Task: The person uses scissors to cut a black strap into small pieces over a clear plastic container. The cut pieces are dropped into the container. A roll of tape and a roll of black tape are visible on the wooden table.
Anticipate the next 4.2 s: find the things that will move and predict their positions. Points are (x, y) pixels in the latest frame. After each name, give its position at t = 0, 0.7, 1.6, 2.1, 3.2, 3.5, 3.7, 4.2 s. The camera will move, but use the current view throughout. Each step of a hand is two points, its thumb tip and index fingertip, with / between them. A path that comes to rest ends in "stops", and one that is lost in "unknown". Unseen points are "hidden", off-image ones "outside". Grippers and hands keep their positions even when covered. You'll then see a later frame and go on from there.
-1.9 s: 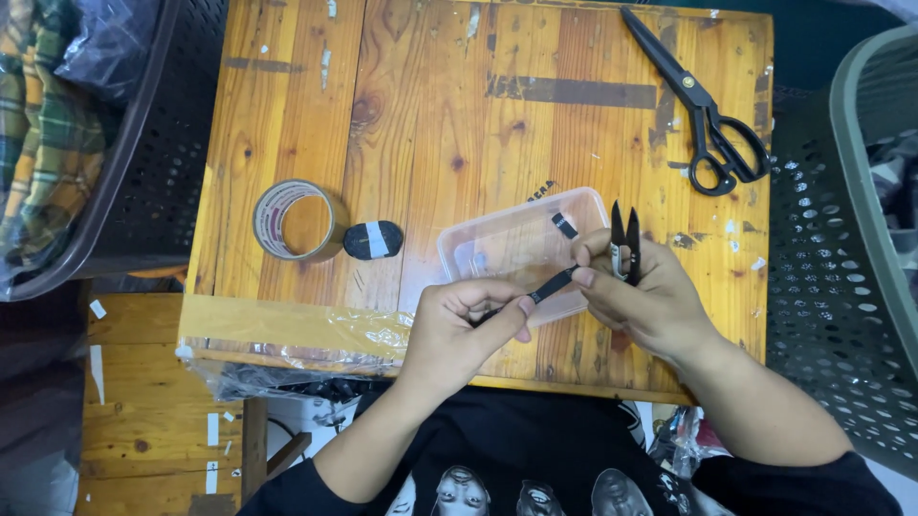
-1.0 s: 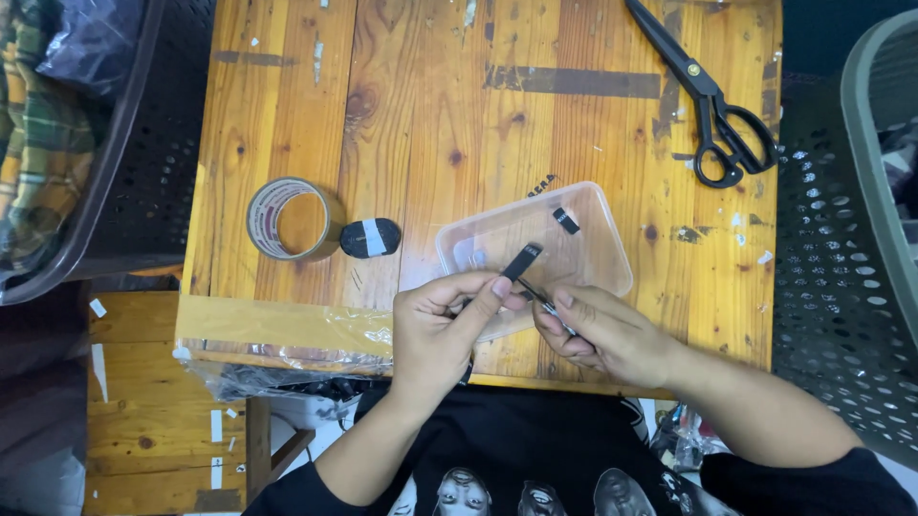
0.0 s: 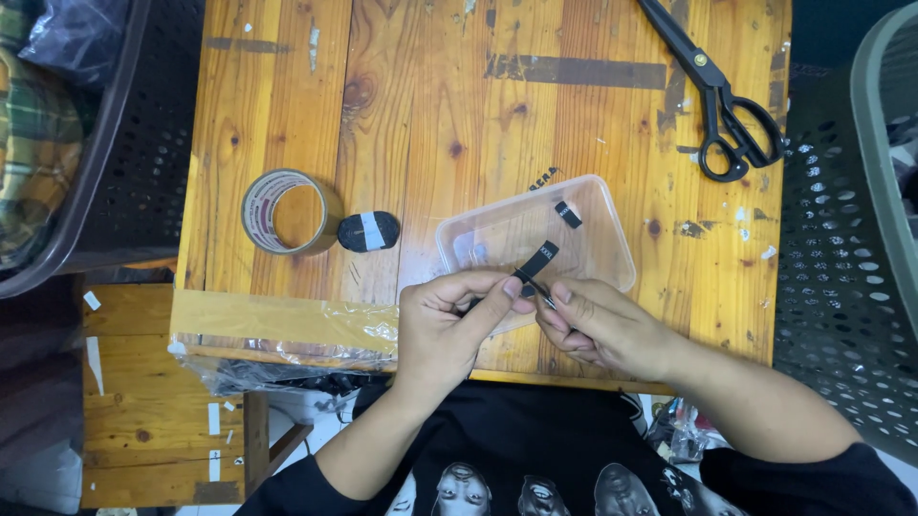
small black thread snips: (548, 300) (546, 300) (548, 302) (548, 302) (549, 301) (547, 301) (571, 287) (618, 256)
long black strap: (511, 284) (508, 284) (512, 286) (512, 287) (510, 288) (509, 288) (498, 283) (529, 296)
left hand: (523, 285)/(529, 280) (518, 284)/(527, 283) (522, 289)/(531, 288) (520, 287)/(530, 286) (524, 287)/(530, 282) (524, 288)/(531, 284) (506, 280)/(519, 276) (543, 304)/(553, 296)
right hand: (556, 279)/(561, 331) (553, 279)/(558, 330) (552, 282)/(560, 330) (553, 279)/(560, 327) (550, 276)/(563, 326) (550, 278)/(563, 329) (583, 269)/(565, 310) (568, 279)/(565, 269)

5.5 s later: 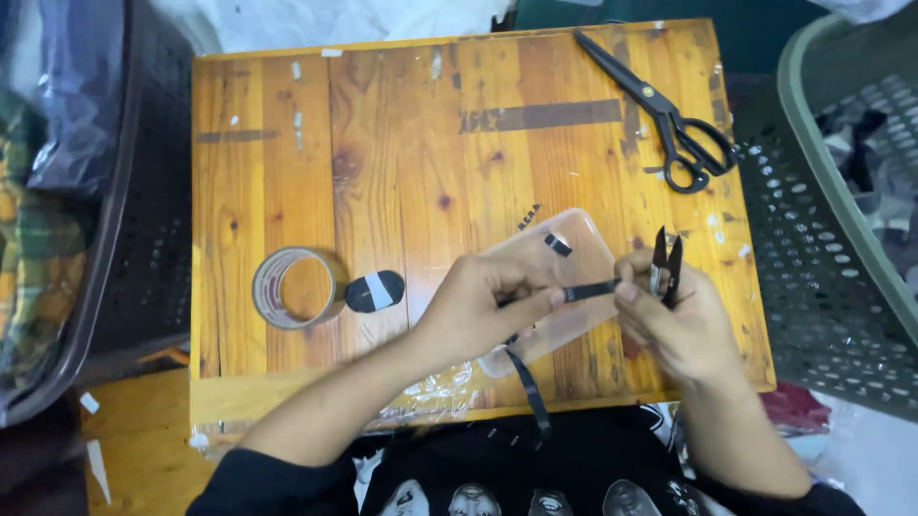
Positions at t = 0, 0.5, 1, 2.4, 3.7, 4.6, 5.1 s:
small black thread snips: (666, 271) (613, 364) (581, 355) (566, 338) (565, 335) (564, 336) (603, 309)
long black strap: (538, 300) (523, 314) (531, 319) (522, 333) (519, 332) (518, 333) (529, 343)
left hand: (561, 297)/(560, 312) (545, 297)/(545, 300) (558, 315)/(564, 309) (543, 307)/(551, 296) (547, 307)/(556, 296) (551, 313)/(556, 305) (558, 322)/(567, 317)
right hand: (616, 290)/(622, 302) (619, 353)/(597, 378) (592, 336)/(562, 366) (572, 322)/(558, 360) (572, 322)/(559, 359) (575, 323)/(563, 362) (557, 314)/(559, 307)

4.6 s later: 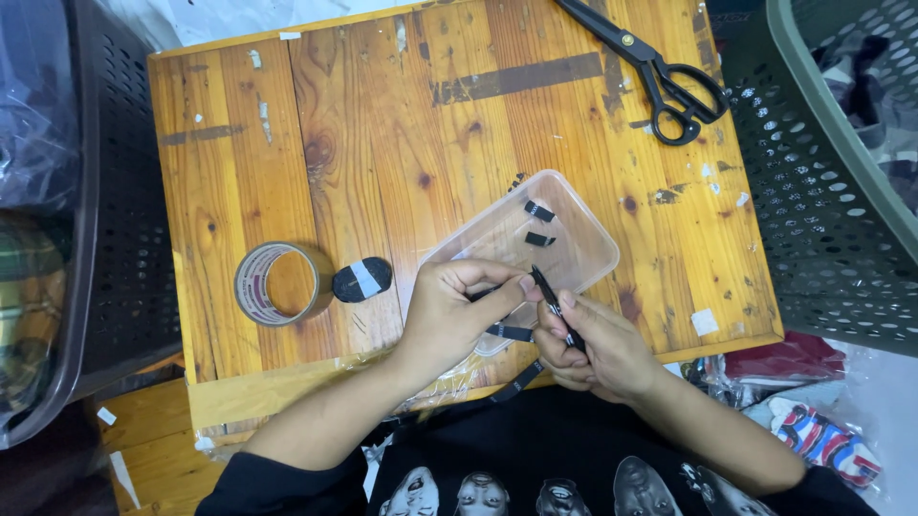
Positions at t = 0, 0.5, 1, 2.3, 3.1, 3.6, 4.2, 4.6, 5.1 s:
small black thread snips: (555, 307) (590, 274) (625, 242) (561, 305) (560, 305) (560, 305) (560, 305) (559, 306) (583, 296)
right hand: (564, 292)/(556, 334) (543, 285)/(545, 277) (590, 266)/(582, 254) (569, 285)/(555, 328) (567, 285)/(552, 328) (566, 285)/(551, 328) (564, 286)/(553, 332) (564, 288)/(555, 333) (596, 276)/(571, 306)

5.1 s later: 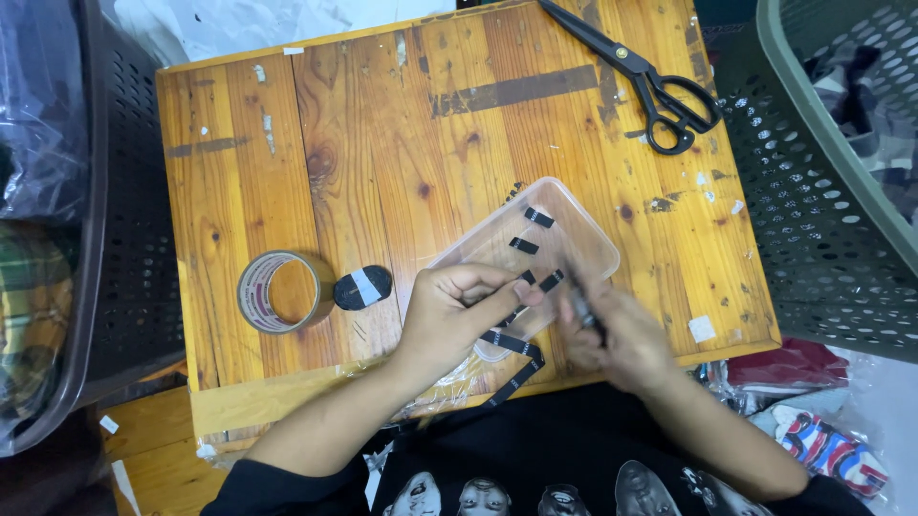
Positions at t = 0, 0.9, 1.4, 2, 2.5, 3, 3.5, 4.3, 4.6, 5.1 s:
small black thread snips: (581, 304) (608, 292) (634, 255) (569, 324) (564, 321) (559, 317) (560, 317) (560, 318) (561, 319) (577, 312)
long black strap: (506, 318) (525, 343) (518, 322) (513, 326) (515, 327) (514, 329) stops
clear plastic container: (522, 264) (539, 285) stops
left hand: (533, 291)/(541, 284) (538, 317)/(553, 302) (536, 304)/(550, 289) (537, 292)/(541, 277) (540, 295)/(545, 286) (536, 299)/(543, 288) (538, 301)/(545, 289) stops
right hand: (594, 284)/(569, 314) (555, 306)/(555, 290) (594, 263)/(589, 256) (582, 308)/(553, 344) (573, 303)/(555, 343) (570, 302)/(555, 345) (572, 303)/(560, 348) (570, 303)/(561, 347) (572, 303)/(561, 345) (592, 297)/(557, 327)

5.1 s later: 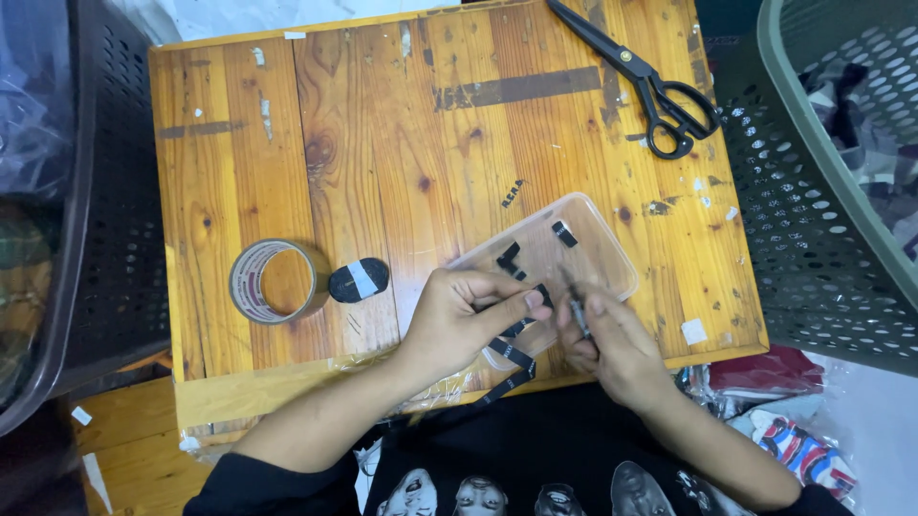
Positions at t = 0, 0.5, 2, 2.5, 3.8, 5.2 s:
small black thread snips: (577, 308) (629, 254) (578, 337) (567, 326) stops
right hand: (593, 294)/(556, 323) (592, 264)/(584, 262) (583, 324)/(564, 354) (572, 315)/(560, 353) stops

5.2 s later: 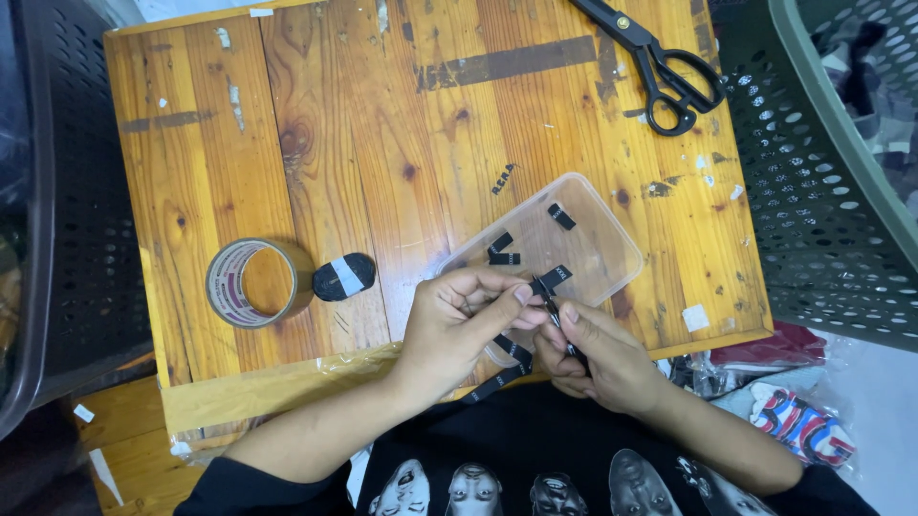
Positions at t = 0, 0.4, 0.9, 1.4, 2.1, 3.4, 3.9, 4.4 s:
small black thread snips: (558, 322) (557, 321) (556, 319) (556, 320) (606, 303) (575, 326) (558, 329) (552, 322)
long black strap: (509, 330) (508, 329) (507, 329) (507, 329) (523, 342) (489, 304) (497, 308) (497, 310)
left hand: (536, 296)/(546, 290) (531, 296)/(542, 290) (532, 298)/(543, 290) (529, 297)/(540, 293) (545, 322)/(553, 315) (507, 297)/(508, 281) (526, 309)/(527, 294) (530, 302)/(531, 289)
right hand: (567, 305)/(557, 350) (566, 304)/(556, 349) (567, 303)/(558, 349) (566, 304)/(559, 350) (552, 324)/(559, 298) (590, 319)/(558, 345) (566, 320)/(554, 359) (563, 311)/(546, 355)

